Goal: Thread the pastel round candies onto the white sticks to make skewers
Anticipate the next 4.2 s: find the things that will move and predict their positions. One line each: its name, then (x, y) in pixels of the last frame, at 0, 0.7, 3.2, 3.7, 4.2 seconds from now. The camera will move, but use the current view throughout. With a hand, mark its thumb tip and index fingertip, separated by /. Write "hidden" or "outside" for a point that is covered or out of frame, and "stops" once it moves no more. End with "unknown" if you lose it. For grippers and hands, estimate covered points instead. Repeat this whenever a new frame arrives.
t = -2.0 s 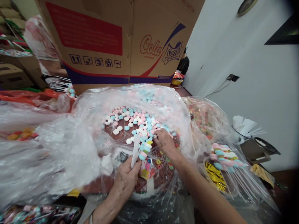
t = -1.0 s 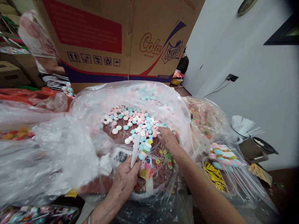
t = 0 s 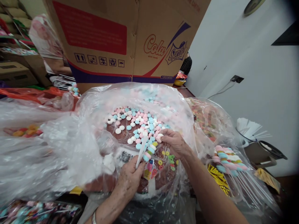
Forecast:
bunch of white sticks: (141, 153) (141, 153) hidden (138, 156) (134, 152)
pastel candy skewer: (150, 151) (150, 151) (230, 149) stops
right hand: (159, 138)/(160, 135) (158, 139)/(158, 136) (233, 150)/(231, 148) (169, 148)/(166, 152) (146, 153)/(149, 160)

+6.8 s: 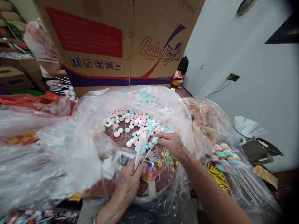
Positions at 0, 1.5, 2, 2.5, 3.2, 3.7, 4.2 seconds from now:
pastel candy skewer: hidden hidden hidden hidden (145, 153) (145, 153) (150, 156)
blue round candy: (155, 140) hidden hidden hidden (145, 152) (146, 152) (150, 156)

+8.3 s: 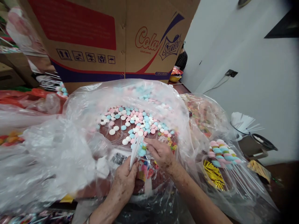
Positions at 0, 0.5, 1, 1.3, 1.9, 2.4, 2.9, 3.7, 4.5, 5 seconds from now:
blue round candy: (146, 143) (143, 147) (144, 147) (144, 148) (148, 149) (149, 150) (144, 150) (144, 148) stops
yellow ring candy: hidden hidden hidden hidden (159, 141) (154, 143) (151, 143) (147, 143) stops
left hand: (137, 162)/(139, 163) (138, 162)/(138, 165) (139, 162)/(138, 168) (139, 162)/(138, 168) (140, 164)/(142, 168) (140, 164)/(143, 169) (138, 163)/(141, 164) (138, 162)/(139, 165) (138, 162)/(136, 170) (138, 161)/(136, 170)
right hand: (149, 146)/(142, 142) (160, 140)/(154, 134) (172, 141)/(169, 141) (171, 143)/(169, 146) (160, 141)/(159, 138) (155, 145)/(151, 143) (151, 149)/(144, 146) (151, 133)/(147, 134) (153, 139)/(150, 142) (154, 141)/(151, 143)

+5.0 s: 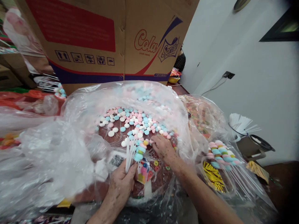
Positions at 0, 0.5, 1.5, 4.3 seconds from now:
pastel candy skewer: (141, 151) (144, 152) (144, 152) (227, 146)
right hand: (154, 142)/(151, 144) (155, 139)/(154, 137) (151, 141)/(148, 137) (242, 143)/(234, 139)

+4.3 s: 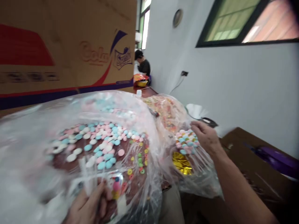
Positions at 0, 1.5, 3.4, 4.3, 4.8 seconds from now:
bunch of white sticks: hidden (89, 179) (101, 173) (104, 173) (99, 174)
single white stick: hidden (99, 179) (111, 168) (113, 167) (109, 169)
pink round candy: (121, 152) (121, 152) (118, 150) (117, 148) (113, 153)
right hand: (191, 128)/(187, 126) (126, 143)/(124, 144) (117, 149)/(117, 146) (117, 148)/(113, 146) (112, 153)/(110, 149)

